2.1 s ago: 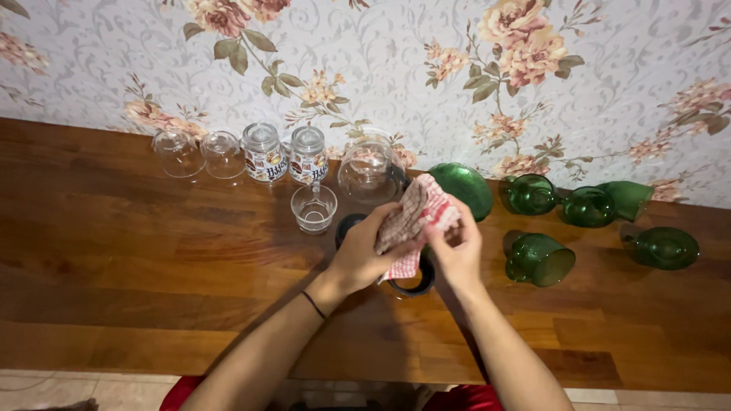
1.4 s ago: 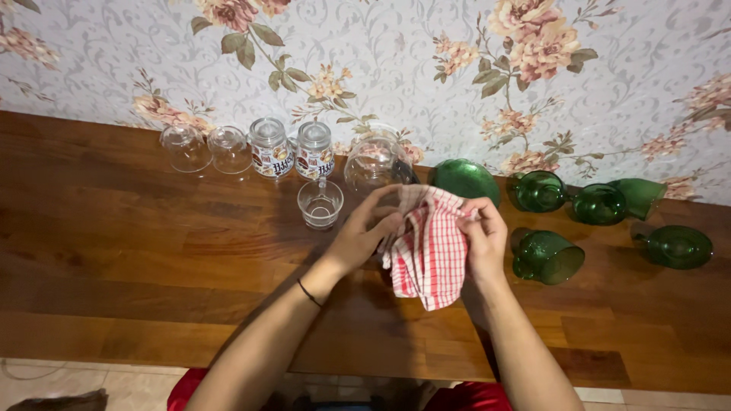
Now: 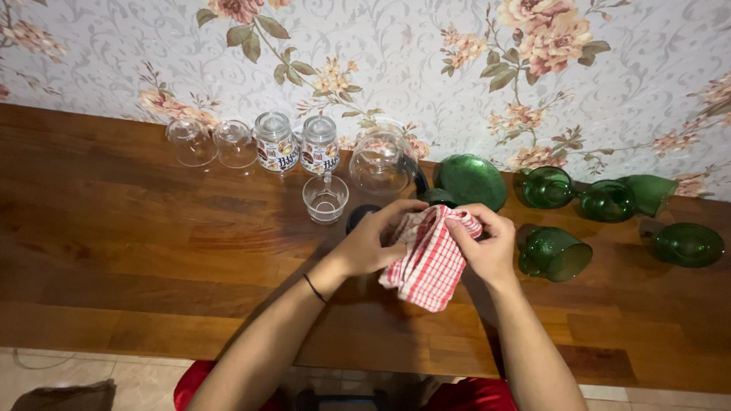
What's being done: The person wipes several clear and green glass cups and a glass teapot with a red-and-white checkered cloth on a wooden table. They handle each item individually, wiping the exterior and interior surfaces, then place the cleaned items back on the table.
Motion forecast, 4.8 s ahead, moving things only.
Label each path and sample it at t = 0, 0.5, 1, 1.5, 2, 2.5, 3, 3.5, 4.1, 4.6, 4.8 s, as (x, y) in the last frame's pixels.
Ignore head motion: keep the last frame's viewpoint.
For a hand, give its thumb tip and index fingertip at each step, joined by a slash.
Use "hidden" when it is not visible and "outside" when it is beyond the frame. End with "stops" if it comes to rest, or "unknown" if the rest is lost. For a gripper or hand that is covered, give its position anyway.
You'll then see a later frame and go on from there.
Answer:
red-and-white checkered cloth: (429, 256) (421, 262) (419, 279) (423, 280) (430, 309) (430, 310) (431, 272) (430, 276) (434, 281) (438, 258) (435, 261)
left hand: (411, 245)/(425, 208) (414, 225)/(420, 208) (423, 235)/(422, 228) (412, 229)/(421, 222) (430, 265)/(431, 257) (428, 268)/(439, 245) (418, 243)/(424, 228) (427, 244)/(425, 225) (422, 231)/(420, 225) (429, 268)/(435, 206) (426, 254)/(437, 210)
right hand: (450, 222)/(454, 215) (439, 235)/(439, 227) (433, 247)/(431, 244) (453, 239)/(446, 238) (438, 288)/(434, 275) (436, 265)/(432, 265) (464, 235)/(456, 210) (444, 239)/(438, 224) (465, 249)/(457, 235) (454, 218)/(463, 204) (449, 221)/(462, 212)

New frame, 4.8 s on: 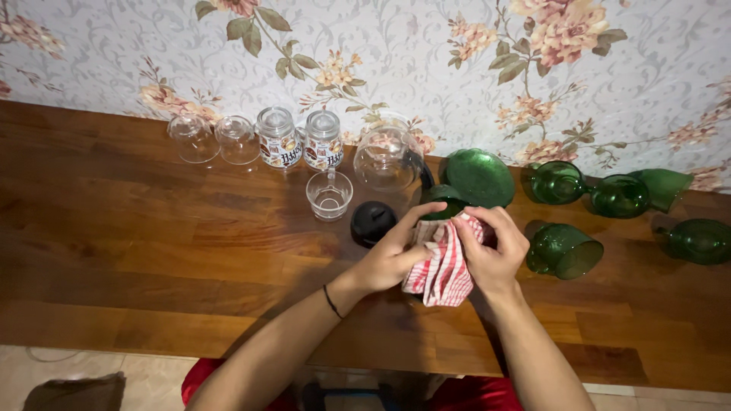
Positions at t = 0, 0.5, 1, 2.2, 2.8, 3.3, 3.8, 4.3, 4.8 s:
red-and-white checkered cloth: (442, 259) (444, 265) (433, 228) (408, 210) (424, 259) (443, 222) (457, 206) (441, 202) (412, 223)
small clear glass cup with handle: (329, 195) (329, 195) (329, 195) (329, 195) (329, 195) (329, 195) (340, 190) (405, 184) (382, 211)
left hand: (433, 252)/(445, 207) (438, 266)/(447, 215) (398, 219)/(406, 183) (396, 211)/(413, 190) (413, 247)/(428, 195) (408, 202)/(391, 152) (356, 203)/(326, 162) (415, 189)/(389, 140) (381, 211)/(371, 174)
right hand: (457, 219)/(471, 209) (444, 224)/(458, 209) (458, 216)/(459, 211) (403, 264)/(411, 221) (440, 282)/(431, 201) (451, 251)/(446, 186) (454, 237)/(466, 197) (428, 235)/(447, 193) (414, 262)/(409, 222)

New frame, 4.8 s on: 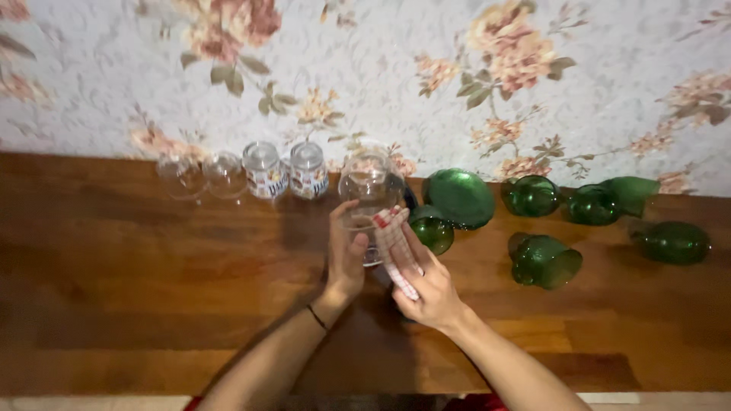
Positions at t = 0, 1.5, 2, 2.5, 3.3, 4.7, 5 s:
red-and-white checkered cloth: (395, 245) (409, 238) (410, 234) (411, 245) (405, 256) (433, 224) (430, 223)
small clear glass cup with handle: (365, 236) (368, 231) (376, 227) (380, 237) (389, 227) (396, 237) (394, 239)
left hand: (365, 236)/(355, 200) (376, 236)/(348, 193) (370, 224)/(362, 190) (355, 231)/(368, 201) (393, 255)/(378, 213) (408, 254)/(394, 222) (406, 253)/(395, 223)
right hand: (400, 282)/(392, 245) (407, 260)/(396, 240) (408, 259)/(421, 211) (414, 268)/(407, 238) (421, 284)/(405, 256) (435, 253)/(439, 215) (430, 253)/(437, 212)

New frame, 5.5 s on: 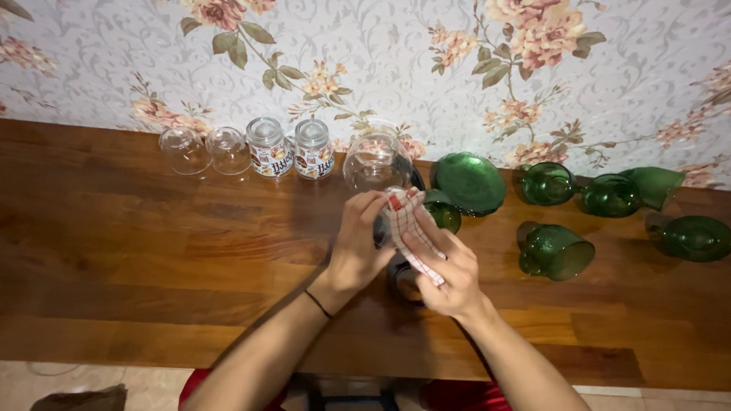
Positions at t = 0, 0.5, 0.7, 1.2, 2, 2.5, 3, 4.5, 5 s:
red-and-white checkered cloth: (411, 232) (416, 253) (414, 246) (430, 225) (449, 212) (446, 219) (435, 235) (427, 233) (429, 224)
small clear glass cup with handle: (391, 217) (401, 223) (400, 223) (399, 228) (410, 235) (401, 237) (386, 221) (385, 232) (385, 214)
left hand: (400, 239)/(384, 199) (407, 255)/(398, 209) (408, 255)/(398, 208) (408, 254)/(396, 205) (419, 256)/(404, 215) (419, 269)/(395, 201) (400, 249)/(379, 189) (407, 260)/(377, 200) (403, 245)/(373, 189)
right hand: (425, 266)/(411, 236) (442, 283)/(419, 248) (442, 267)/(421, 250) (455, 247)/(442, 221) (446, 237)/(462, 197) (457, 247)/(458, 204) (458, 251)/(441, 201) (430, 243)/(435, 200) (440, 243)/(437, 220)

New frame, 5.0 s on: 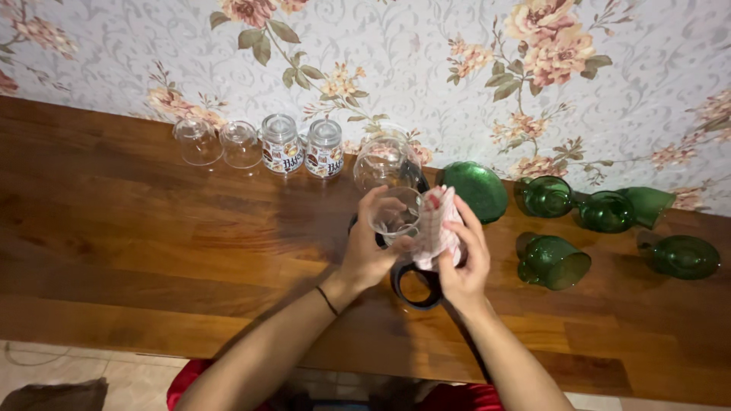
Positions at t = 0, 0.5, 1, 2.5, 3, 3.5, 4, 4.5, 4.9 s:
red-and-white checkered cloth: (437, 226) (434, 221) (429, 225) (423, 210) (427, 231) (416, 245) (414, 241) (425, 228) (437, 223)
small clear glass cup with handle: (396, 213) (395, 214) (386, 211) (393, 211) (396, 234) (379, 226) (381, 201) (392, 198) (398, 203)
left hand: (413, 245)/(385, 188) (416, 243)/(386, 187) (409, 232)/(384, 193) (401, 224)/(383, 184) (402, 254)/(392, 223) (364, 246)/(362, 197) (397, 224)/(357, 188) (398, 230)/(376, 189) (412, 240)/(384, 183)
right hand: (447, 245)/(446, 222) (436, 248)/(447, 203) (433, 246)/(444, 207) (410, 232)/(432, 188) (441, 257)/(427, 231) (430, 263)/(410, 215) (411, 267)/(420, 214) (425, 250)/(427, 215) (438, 244)/(426, 230)

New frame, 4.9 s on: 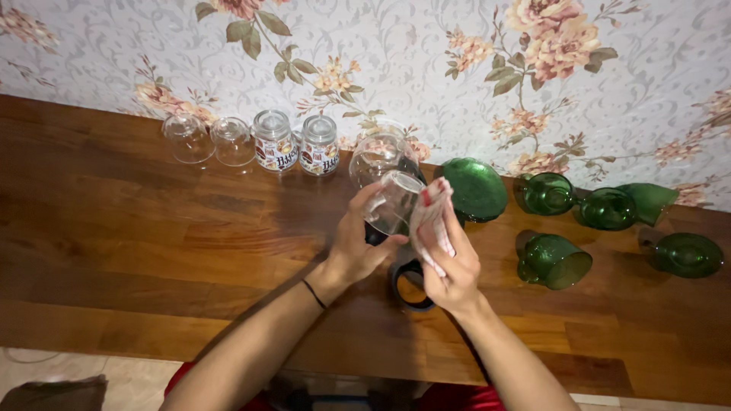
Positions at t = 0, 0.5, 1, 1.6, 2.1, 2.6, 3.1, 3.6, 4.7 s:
red-and-white checkered cloth: (432, 224) (439, 214) (431, 219) (422, 217) (405, 218) (427, 214) (433, 230) (436, 218) (419, 222)
small clear glass cup with handle: (392, 203) (399, 225) (399, 226) (396, 224) (382, 219) (399, 220) (395, 214) (404, 218) (376, 205)
left hand: (407, 241)/(377, 183) (418, 265)/(393, 192) (415, 261)/(397, 193) (415, 257)/(390, 191) (407, 236)/(383, 187) (381, 225)/(393, 194) (411, 231)/(394, 185) (413, 243)/(404, 206) (383, 212)/(358, 179)
right hand: (434, 245)/(421, 232) (445, 246)/(457, 196) (446, 247)/(431, 220) (428, 251)/(416, 224) (404, 263)/(410, 223) (438, 248)/(430, 211) (453, 257)/(438, 229) (452, 245)/(438, 216) (426, 248)/(426, 214)

